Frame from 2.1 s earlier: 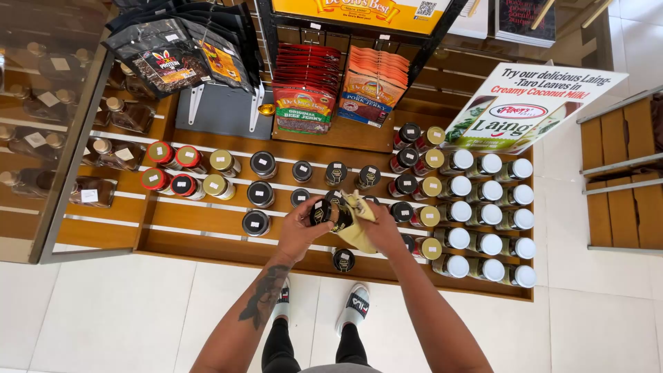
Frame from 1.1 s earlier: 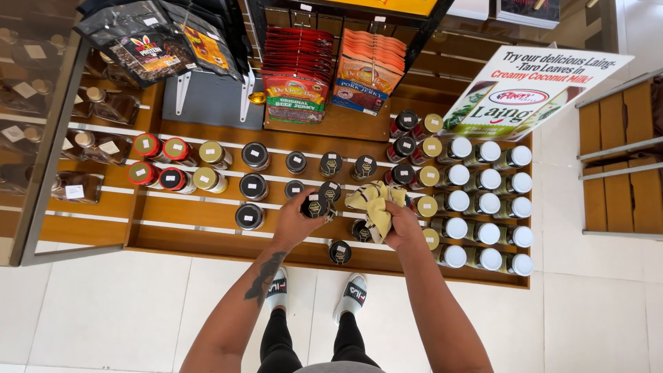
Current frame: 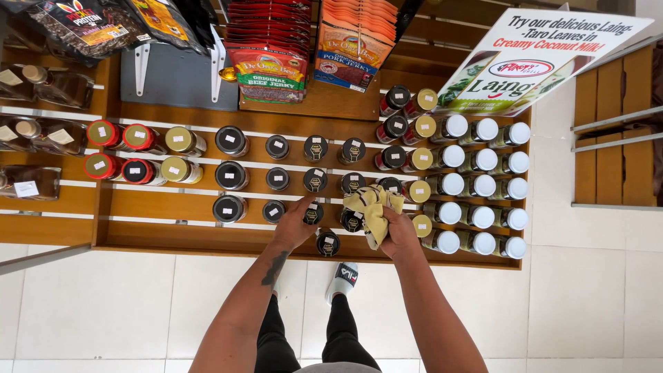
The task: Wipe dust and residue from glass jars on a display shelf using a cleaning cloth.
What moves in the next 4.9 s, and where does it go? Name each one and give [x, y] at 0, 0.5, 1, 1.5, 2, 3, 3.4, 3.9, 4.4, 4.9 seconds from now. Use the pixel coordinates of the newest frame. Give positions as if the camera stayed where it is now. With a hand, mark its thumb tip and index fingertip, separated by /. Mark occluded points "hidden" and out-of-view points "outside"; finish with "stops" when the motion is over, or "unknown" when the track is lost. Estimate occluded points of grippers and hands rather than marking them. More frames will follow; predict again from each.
yellow cleaning cloth: [372, 210] [383, 212] [393, 220] [399, 230] [394, 224] [392, 247] [399, 274] [392, 268] [384, 272] [385, 250]
glass jar with black and gold lid: [351, 220] [351, 220] [351, 220] [355, 212] [368, 219] [350, 212] [358, 218] [361, 221] [352, 217] [339, 209]
left hand: [317, 227]/[313, 196] [307, 229]/[308, 197] [361, 238]/[357, 200] [362, 227]/[355, 199] [388, 253]/[375, 208] [360, 258]/[340, 213] [364, 265]/[348, 216] [384, 279]/[358, 212] [374, 271]/[357, 214] [363, 258]/[342, 208]
right hand: [382, 206]/[376, 202] [394, 210]/[387, 205] [401, 217]/[396, 211] [396, 227]/[392, 217] [396, 227]/[396, 206] [405, 228]/[390, 221] [418, 241]/[386, 233] [411, 238]/[386, 229] [402, 238]/[376, 236] [381, 232]/[372, 231]

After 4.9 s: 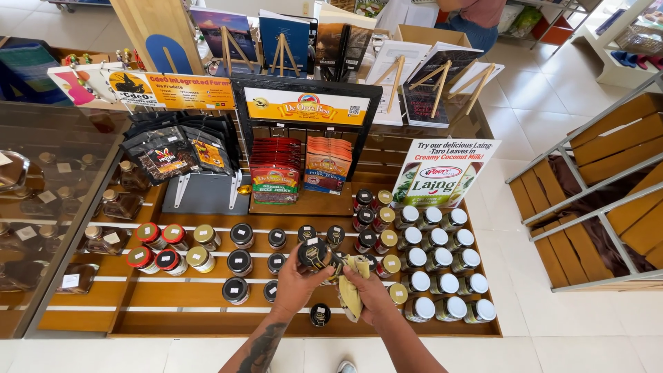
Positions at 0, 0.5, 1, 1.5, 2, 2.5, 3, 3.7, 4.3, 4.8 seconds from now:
yellow cleaning cloth: [352, 284] [340, 272] [355, 306] [361, 276] [359, 265] [367, 283] [365, 268] [360, 283] [356, 279] [354, 281]
glass jar with black and gold lid: [319, 257] [313, 256] [332, 266] [335, 254] [334, 268] [330, 259] [351, 269] [350, 285] [346, 292] [345, 294]
left hand: [331, 270]/[318, 244] [327, 270]/[316, 246] [331, 279]/[331, 247] [341, 261]/[335, 243] [338, 278]/[336, 257] [342, 272]/[331, 246] [356, 291]/[345, 258] [316, 297]/[313, 280] [310, 297]/[301, 280] [309, 297]/[306, 281]
right hand: [347, 268]/[342, 272] [336, 278]/[338, 255] [358, 273]/[335, 274] [353, 271]/[356, 255] [350, 262]/[346, 253] [359, 275]/[356, 251] [349, 289]/[356, 252] [357, 304]/[354, 274] [351, 312]/[346, 284] [349, 313]/[344, 285]

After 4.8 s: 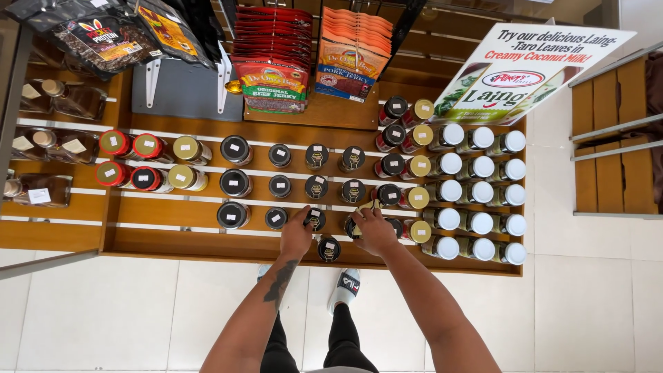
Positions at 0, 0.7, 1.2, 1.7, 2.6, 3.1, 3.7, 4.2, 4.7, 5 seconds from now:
yellow cleaning cloth: [367, 209] [370, 216] [349, 190] [371, 180] [325, 272] [354, 272] [353, 273] [353, 280] [388, 268] [384, 242]
glass jar with black and gold lid: [353, 191] [353, 191] [350, 194] [356, 184] [341, 217] [328, 248] [306, 236] [320, 241] [342, 243] [346, 241]
left hand: [312, 224]/[309, 205] [312, 226]/[305, 206] [323, 224]/[319, 203] [337, 213]/[326, 183] [293, 204]/[327, 198] [317, 223]/[338, 209] [281, 213]/[307, 201] [296, 212]/[334, 212] [355, 272]/[339, 209] [363, 260]/[346, 207]
right hand: [357, 244]/[354, 213] [369, 215]/[362, 192] [342, 204]/[350, 173] [358, 190]/[370, 159] [328, 308]/[311, 295] [356, 280]/[349, 261] [344, 289]/[342, 267] [356, 286]/[348, 264] [372, 241]/[363, 211] [349, 249]/[361, 197]

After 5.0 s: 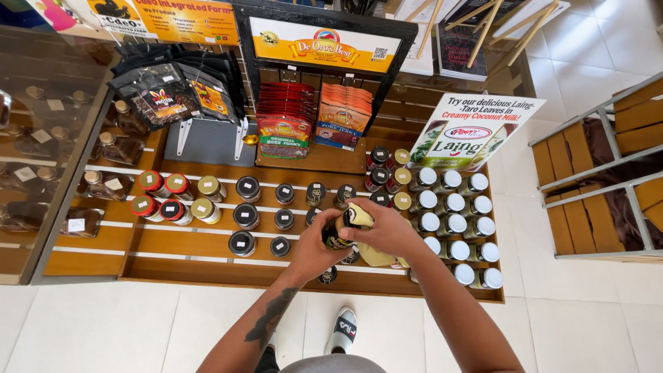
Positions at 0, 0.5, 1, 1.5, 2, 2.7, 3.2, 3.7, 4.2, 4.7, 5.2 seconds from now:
yellow cleaning cloth: [366, 233] [368, 221] [354, 224] [351, 226] [350, 225] [360, 203] [345, 196] [362, 188] [398, 199] [402, 220] [352, 247]
glass jar with black and gold lid: [345, 195] [345, 195] [345, 195] [345, 195] [345, 195] [345, 195] [345, 197] [353, 187] [374, 195] [371, 216] [326, 210]
left hand: [352, 252]/[338, 212] [333, 244]/[328, 211] [326, 255]/[323, 229] [329, 254]/[325, 230] [328, 252]/[324, 230] [342, 233]/[339, 211] [341, 220]/[338, 203] [342, 213]/[335, 193] [384, 220]/[375, 186] [384, 230]/[374, 204] [327, 209]/[330, 197]
right hand: [341, 235]/[349, 204] [351, 223]/[360, 195] [346, 232]/[356, 210] [344, 235]/[352, 213] [339, 231]/[351, 210] [360, 202]/[360, 182] [341, 207]/[345, 184] [355, 194]/[363, 172] [385, 190]/[390, 166] [403, 233]/[397, 210] [355, 271]/[343, 247]

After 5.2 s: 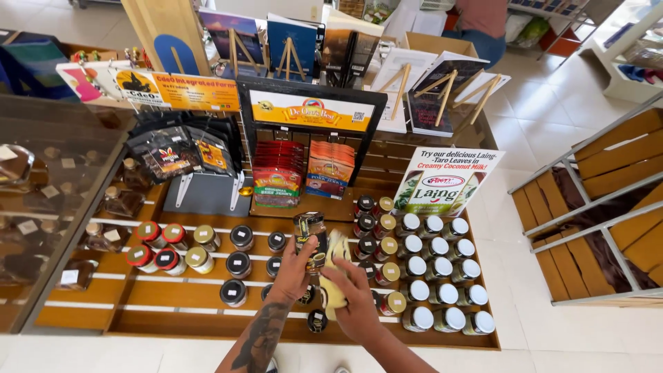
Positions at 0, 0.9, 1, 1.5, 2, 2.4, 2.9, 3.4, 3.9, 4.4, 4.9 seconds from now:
yellow cleaning cloth: [334, 271] [367, 265] [370, 274] [368, 260] [356, 251] [381, 280] [399, 273] [383, 255] [373, 247] [354, 244] [348, 247]
glass jar with black and gold lid: [312, 240] [347, 240] [349, 242] [343, 244] [343, 245] [343, 246] [357, 249] [362, 252] [355, 243] [345, 240] [342, 244]
left hand: [313, 240]/[316, 230] [343, 243]/[342, 222] [355, 245]/[349, 221] [330, 229]/[352, 232] [341, 242]/[349, 232] [354, 253]/[348, 225] [366, 270]/[354, 229] [360, 276]/[360, 226] [341, 251]/[333, 224] [315, 260]/[308, 243] [309, 248]/[301, 241]
right hand: [337, 294]/[326, 270] [364, 254]/[369, 228] [367, 263]/[373, 239] [371, 288]/[358, 264] [360, 279]/[350, 255] [387, 280]/[377, 252] [385, 265]/[379, 242] [369, 272]/[354, 228] [363, 257]/[360, 225] [350, 251]/[349, 225] [344, 254]/[343, 231]

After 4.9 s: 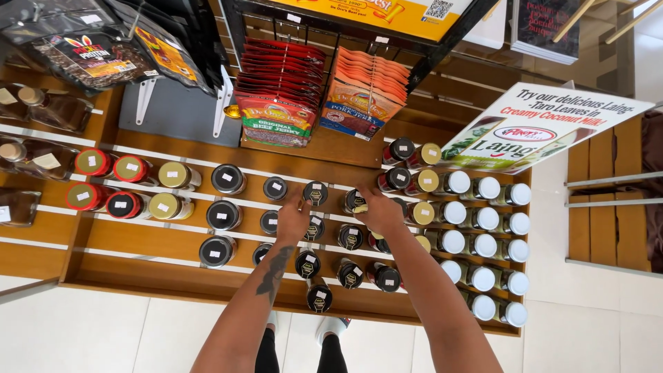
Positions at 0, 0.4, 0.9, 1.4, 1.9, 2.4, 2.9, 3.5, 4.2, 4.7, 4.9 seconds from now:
yellow cleaning cloth: [362, 207] [360, 208] [378, 215] [356, 251] [367, 260] [349, 293] [393, 284] [429, 294] [431, 303] [423, 355] [423, 344]
glass jar with plain black lid: [384, 277] [384, 277] [384, 277] [384, 277] [384, 277] [384, 277] [384, 277] [384, 265] [408, 304] [441, 364] [456, 365]
left hand: [309, 201]/[299, 188] [309, 201]/[302, 186] [309, 211]/[295, 195] [304, 232]/[300, 215] [313, 246]/[301, 226] [340, 265]/[347, 256] [387, 287]/[387, 260] [388, 281]/[381, 248] [425, 324]/[410, 277] outside/[449, 317] outside/[460, 307]
right hand: [356, 216]/[358, 183] [354, 218]/[357, 185] [370, 208]/[381, 187] [350, 248]/[361, 222] [363, 252]/[374, 233] [348, 302]/[352, 271] [396, 302]/[392, 273] [434, 291]/[431, 269] [422, 306]/[423, 280] [452, 308]/[418, 297] [450, 298]/[416, 296]

